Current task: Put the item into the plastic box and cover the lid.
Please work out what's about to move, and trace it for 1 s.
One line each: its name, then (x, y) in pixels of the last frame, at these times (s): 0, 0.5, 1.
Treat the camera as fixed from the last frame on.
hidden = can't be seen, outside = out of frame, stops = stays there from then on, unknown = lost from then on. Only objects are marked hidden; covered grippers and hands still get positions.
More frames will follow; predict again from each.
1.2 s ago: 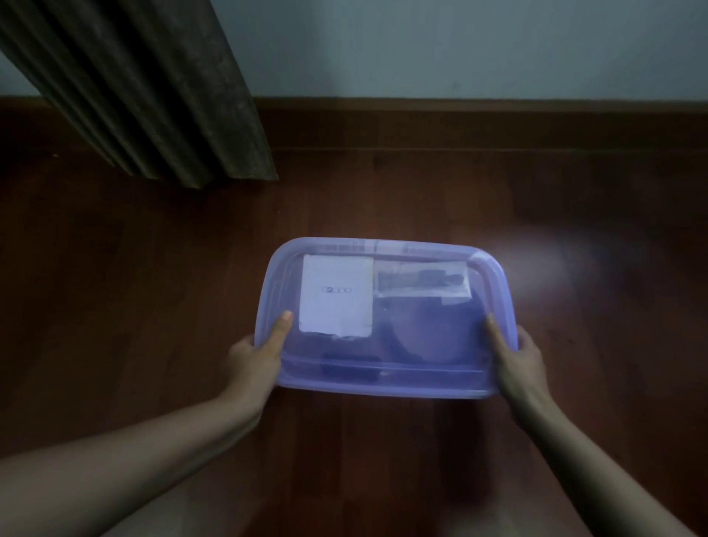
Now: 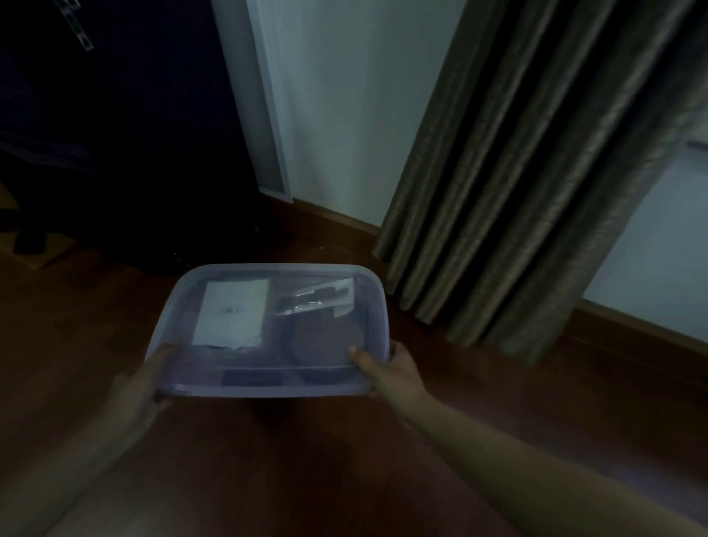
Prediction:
translucent purple lidded plastic box: (272, 330) (293, 290) (308, 260)

